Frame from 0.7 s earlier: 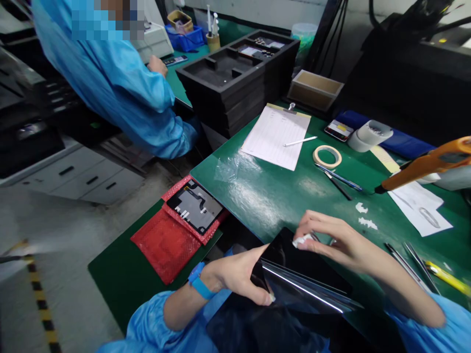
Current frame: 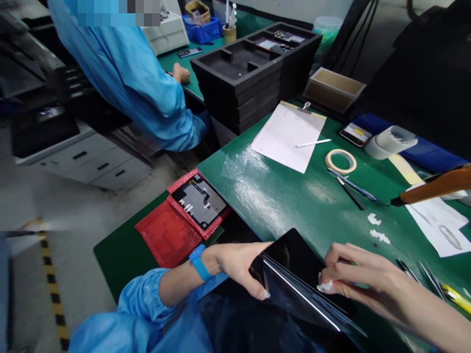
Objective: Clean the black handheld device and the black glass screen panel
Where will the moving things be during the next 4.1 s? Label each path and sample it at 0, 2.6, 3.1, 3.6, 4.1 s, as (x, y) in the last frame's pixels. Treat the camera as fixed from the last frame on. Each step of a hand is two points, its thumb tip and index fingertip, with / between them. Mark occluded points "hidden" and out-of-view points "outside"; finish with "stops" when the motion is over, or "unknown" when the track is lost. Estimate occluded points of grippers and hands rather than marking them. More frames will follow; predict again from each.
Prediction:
black glass screen panel: (283, 299) (304, 272) (292, 267) (295, 286) (310, 301)
white wiping cloth: (325, 284) (390, 268) stops
left hand: (264, 327)/(272, 279) (319, 287)/(322, 244) (310, 245)/(321, 234) (306, 266)/(302, 281) (308, 280)/(311, 284)

